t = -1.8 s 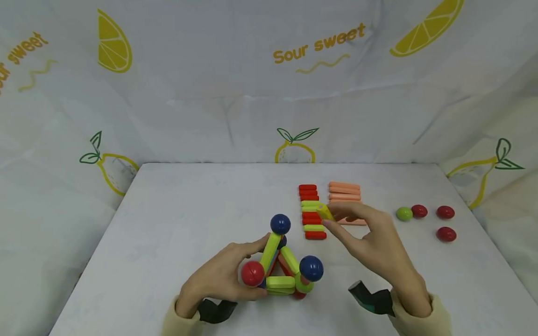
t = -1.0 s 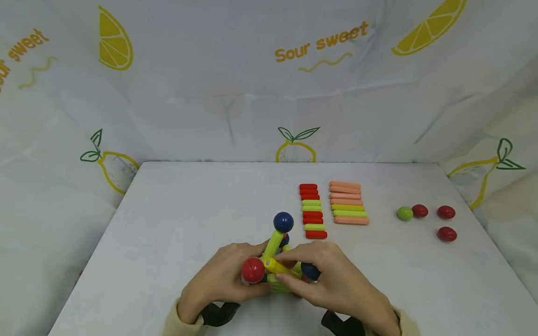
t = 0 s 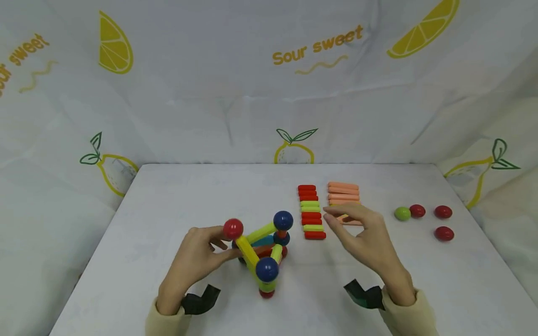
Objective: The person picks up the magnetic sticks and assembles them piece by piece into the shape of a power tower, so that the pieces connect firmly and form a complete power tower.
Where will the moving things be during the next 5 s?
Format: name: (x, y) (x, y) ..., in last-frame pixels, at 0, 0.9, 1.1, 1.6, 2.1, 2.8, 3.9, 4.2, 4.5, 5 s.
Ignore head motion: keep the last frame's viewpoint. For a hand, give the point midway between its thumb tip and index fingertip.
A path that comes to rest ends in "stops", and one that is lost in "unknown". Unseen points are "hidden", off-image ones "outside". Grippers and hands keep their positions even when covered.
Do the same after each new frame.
magnetic stick tower: (263, 251) (268, 244) (274, 250) (272, 253) (265, 249) (266, 247) (275, 249) stops
long yellow stick: (248, 253) (254, 231) (261, 236) (260, 240) (261, 236) (261, 236) (264, 232) stops
long peach stick: (350, 222) (346, 226) (343, 216) (275, 235) (274, 259) (276, 261) (276, 258) (275, 257) (275, 257) (271, 258)
short red stick: (314, 235) (314, 235) (314, 235) (314, 235) hidden hidden (313, 236) (316, 226) (298, 212) (273, 247)
left hand: (248, 244) (271, 249) (275, 254) (275, 253) (271, 250) (267, 249) (269, 267) (261, 253) (255, 252) (256, 254)
right hand: (332, 218) (348, 227) (345, 218) (280, 241) (274, 264) (273, 265) (318, 240) (320, 229) (305, 220) (276, 255)

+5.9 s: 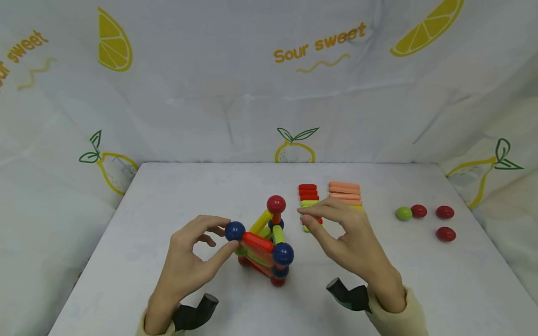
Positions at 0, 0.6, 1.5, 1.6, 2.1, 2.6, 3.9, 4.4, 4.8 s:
magnetic stick tower: (265, 245) (260, 239) (269, 241) (274, 244) (280, 256) (275, 256) (267, 240) (278, 241) (282, 246)
long yellow stick: (261, 223) (259, 219) (270, 224) (276, 227) (288, 239) (287, 238) (283, 237) (287, 248) (288, 255)
long peach stick: (258, 254) (250, 247) hidden hidden hidden hidden (267, 224) (280, 226) hidden
short red stick: (258, 243) (249, 236) (254, 235) (258, 236) (271, 240) (271, 240) (264, 215) (280, 216) (283, 219)
short lime stick: (306, 229) (312, 227) (310, 212) (311, 204) (292, 255) (286, 263) (261, 241) (263, 233) (266, 233)
short red stick: (311, 220) (311, 220) (311, 220) (311, 220) (311, 220) (311, 220) (313, 223) (314, 207) (292, 232)
left hand: (240, 235) (264, 229) (263, 233) (266, 235) (274, 244) (273, 244) (268, 233) (268, 234) (273, 238)
right hand: (307, 220) (315, 232) (316, 218) (317, 212) (297, 263) (290, 273) (319, 228) (320, 212) (303, 235)

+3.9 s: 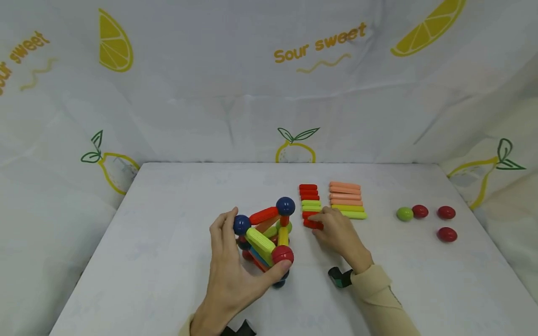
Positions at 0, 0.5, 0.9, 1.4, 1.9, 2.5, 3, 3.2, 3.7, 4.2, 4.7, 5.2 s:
magnetic stick tower: (267, 240) (278, 241) (282, 246) (280, 250) (277, 250) (284, 250) (284, 250) (285, 250) (284, 251) (284, 250) (285, 257) (281, 260)
long yellow stick: (283, 237) (287, 248) (288, 255) (288, 264) (287, 264) (286, 264) (287, 265) (287, 265) (288, 265) (287, 265) hidden hidden
long peach stick: (267, 224) (280, 226) hidden hidden hidden hidden hidden hidden hidden hidden hidden hidden
short red stick: (264, 216) (280, 216) (283, 219) (291, 224) (288, 223) (295, 230) (295, 231) (295, 231) (295, 232) (294, 231) (291, 238) (283, 240)
short lime stick: (261, 241) (263, 233) (266, 234) (271, 236) (268, 233) (270, 232) (270, 232) (270, 232) (270, 232) (270, 233) (268, 249) (265, 261)
short red stick: (314, 223) (315, 207) (292, 232) (287, 253) (279, 253) (285, 253) (285, 254) (285, 254) (285, 253) (285, 255) (291, 265) (293, 267)
short red stick: (309, 215) (309, 215) (309, 215) (309, 215) (309, 215) (311, 215) (311, 202) (305, 183) (281, 197) (280, 199) (269, 213) (256, 224)
short lime stick: (311, 208) (311, 208) (311, 208) (311, 208) (311, 208) (311, 208) (311, 208) (311, 208) (311, 208) (311, 208) (310, 213) (311, 192)
left hand: (268, 234) (268, 234) (273, 238) (276, 243) (277, 244) (278, 244) (278, 244) (278, 244) (278, 244) (279, 246) (271, 249) (275, 262)
right hand: (319, 228) (320, 212) (303, 236) (296, 260) (286, 258) (316, 218) (313, 204) (308, 188) (286, 200) (308, 194) (314, 216) (316, 195)

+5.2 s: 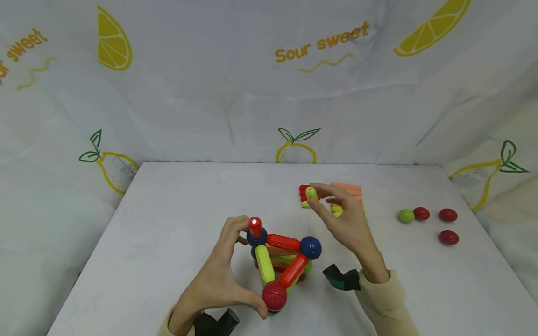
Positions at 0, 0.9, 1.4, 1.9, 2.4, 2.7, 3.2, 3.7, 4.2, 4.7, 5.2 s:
short red stick: (283, 243) (275, 241) (274, 242) (271, 239) stops
short lime stick: (265, 264) (277, 269) (278, 270) (280, 265) stops
short red stick: (293, 271) (300, 253) (299, 253) (298, 245) (294, 240) stops
short red stick: (256, 227) (250, 247) stops
short lime stick: (312, 195) (301, 214) (297, 214) (291, 208) (283, 206) stops
short lime stick: (307, 204) (307, 204) (307, 204) (307, 204) (310, 211) (305, 199) (316, 237) (312, 262) stops
right hand: (317, 197) (308, 213) (313, 201) (312, 202) (312, 212) (309, 198) (321, 227) (313, 260) (358, 232) (406, 212) (409, 219)

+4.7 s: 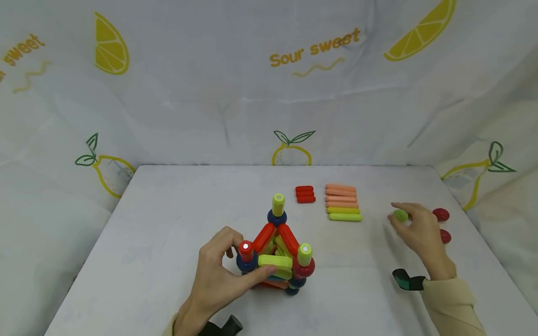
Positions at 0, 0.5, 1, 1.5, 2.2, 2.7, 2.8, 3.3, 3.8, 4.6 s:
green ball: (400, 216) (399, 217) (403, 221) (384, 209) (280, 182) (275, 191) stops
red ball: (444, 236) (444, 236) (444, 236) (444, 236) (444, 236) (444, 236) (444, 236) (444, 236) (444, 236) (423, 221)
right hand: (399, 212) (403, 219) (410, 223) (386, 209) (287, 187) (280, 197) (280, 197) (332, 188) (442, 223) (428, 220)

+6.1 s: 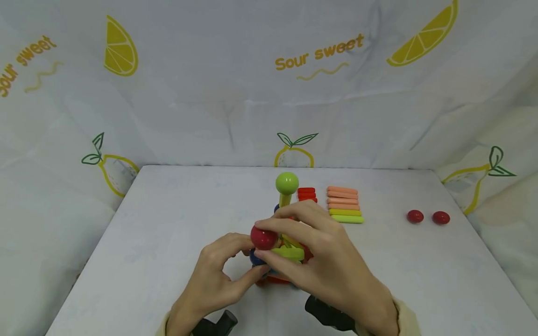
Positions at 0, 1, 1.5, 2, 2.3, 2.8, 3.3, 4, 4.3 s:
red ball: (414, 217) (414, 217) (414, 217) (410, 219) (395, 195) (321, 229) stops
right hand: (265, 246) (332, 199) (421, 199) (415, 219) (396, 195) (321, 234) (323, 239) (349, 214) (346, 227)

